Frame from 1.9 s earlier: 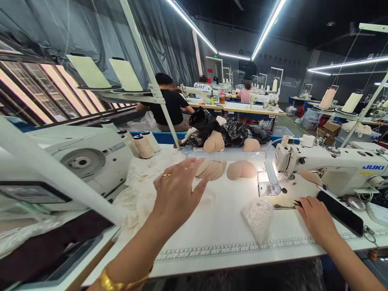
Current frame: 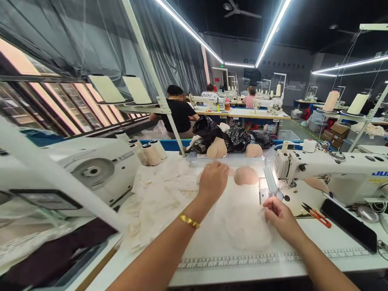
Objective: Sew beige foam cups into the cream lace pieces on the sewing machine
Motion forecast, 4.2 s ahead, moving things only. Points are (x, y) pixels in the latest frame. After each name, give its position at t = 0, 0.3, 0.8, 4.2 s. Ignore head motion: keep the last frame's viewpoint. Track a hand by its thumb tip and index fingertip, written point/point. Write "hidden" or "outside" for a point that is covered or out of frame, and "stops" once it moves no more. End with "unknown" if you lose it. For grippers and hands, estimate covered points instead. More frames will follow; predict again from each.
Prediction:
cream lace piece: (247, 222) (249, 239) (245, 248) (249, 207)
thin beige foam cup: hidden (249, 221) (247, 239) (253, 213)
left hand: (227, 172)/(230, 174) (237, 210)/(233, 214) (257, 237)/(260, 225) unknown
right hand: (265, 210)/(264, 208) (268, 205)/(263, 205) (265, 220)/(262, 209) (211, 245)/(208, 240)

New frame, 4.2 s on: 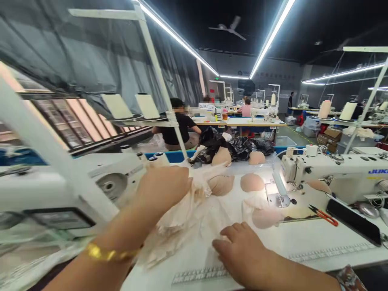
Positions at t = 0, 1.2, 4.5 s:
cream lace piece: (262, 212) (266, 217) (278, 216)
thin beige foam cup: (267, 217) (266, 214) (279, 212)
right hand: (229, 250)/(226, 246) (281, 216)/(281, 217) (284, 222)/(282, 222)

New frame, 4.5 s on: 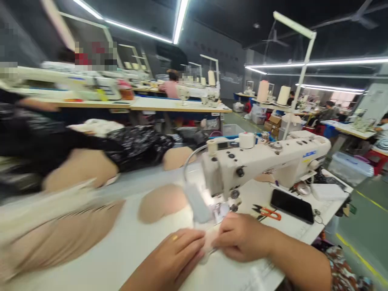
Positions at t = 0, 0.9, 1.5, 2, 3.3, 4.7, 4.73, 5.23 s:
cream lace piece: (210, 242) (197, 285) (198, 273) (202, 255) (206, 245) outside outside outside
thin beige foam cup: (210, 239) (207, 263) (211, 252) (211, 245) (212, 240) outside outside outside
left hand: (201, 253)/(209, 249) (205, 254)/(209, 254) (207, 254)/(212, 251) (210, 240)/(214, 239) (215, 226)/(210, 231) outside/(197, 283) outside/(199, 283) outside/(197, 271)
right hand: (217, 251)/(215, 252) (229, 255)/(215, 272) (228, 245)/(217, 254) (228, 236)/(217, 246) (229, 228)/(224, 237) outside/(221, 286) outside/(220, 286) outside/(233, 241)

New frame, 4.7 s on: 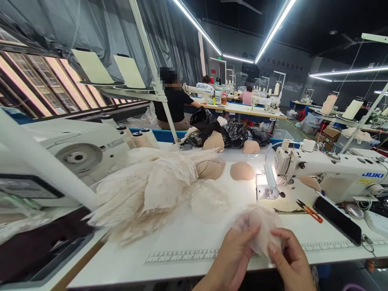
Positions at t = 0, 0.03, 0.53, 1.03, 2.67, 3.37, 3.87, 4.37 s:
cream lace piece: (259, 230) (259, 230) (262, 235) (264, 231) (269, 223) (270, 221) (267, 211) (268, 206)
thin beige foam cup: (262, 230) (261, 230) (265, 235) (266, 230) (270, 209) (271, 209) (268, 201) (270, 197)
left hand: (261, 221)/(262, 215) (262, 223)/(263, 215) (258, 215)/(261, 210) (259, 208)/(261, 210) (249, 217)/(262, 223) (248, 219)/(263, 223) (249, 204)/(257, 208) (248, 204)/(257, 205)
right hand: (271, 244)/(270, 229) (272, 244)/(270, 228) (275, 234)/(279, 211) (275, 230)/(283, 210) (277, 203)/(272, 210) (281, 201)/(271, 204) (281, 201)/(273, 205) (285, 201)/(276, 202)

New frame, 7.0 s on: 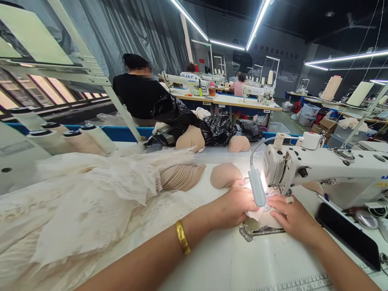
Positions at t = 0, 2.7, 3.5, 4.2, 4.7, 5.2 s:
cream lace piece: (262, 209) (258, 200) (251, 186) stops
thin beige foam cup: (258, 210) (255, 196) (252, 184) stops
cream lace piece: (173, 210) (173, 210) (174, 253) outside outside (226, 270)
left hand: (245, 210)/(251, 217) (257, 215)/(252, 221) (194, 237)/(196, 232) (230, 273)/(231, 254) (223, 232)/(218, 224) (181, 177)/(176, 173)
right hand: (274, 211)/(266, 209) (272, 213)/(266, 218) (271, 217)/(270, 220) (237, 267)/(242, 260) (253, 228)/(254, 240) (248, 226)/(251, 238)

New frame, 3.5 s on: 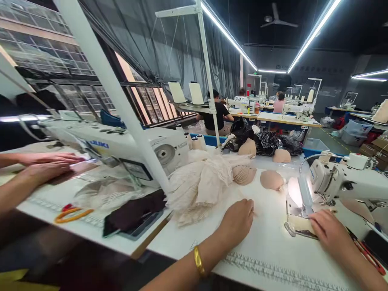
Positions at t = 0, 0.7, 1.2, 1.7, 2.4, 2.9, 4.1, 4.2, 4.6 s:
cream lace piece: (247, 217) (283, 253) (278, 252) (278, 241) (274, 250) (286, 244) (278, 207) stops
thin beige foam cup: hidden hidden hidden hidden (278, 230) (288, 232) (298, 221) stops
left hand: (252, 215)/(254, 212) (288, 234)/(283, 230) (275, 215)/(270, 211) (243, 172)/(239, 169) (266, 210)/(264, 213) (292, 230)/(288, 220) (291, 219)/(290, 226) (291, 219)/(290, 226) (295, 218)/(296, 225)
right hand: (311, 222)/(309, 226) (288, 239)/(289, 240) (298, 220)/(296, 233) (292, 219)/(293, 231) (303, 215)/(294, 225) (304, 224)/(302, 228) (312, 230)/(301, 232) (312, 230)/(301, 232) (310, 226)/(299, 223)

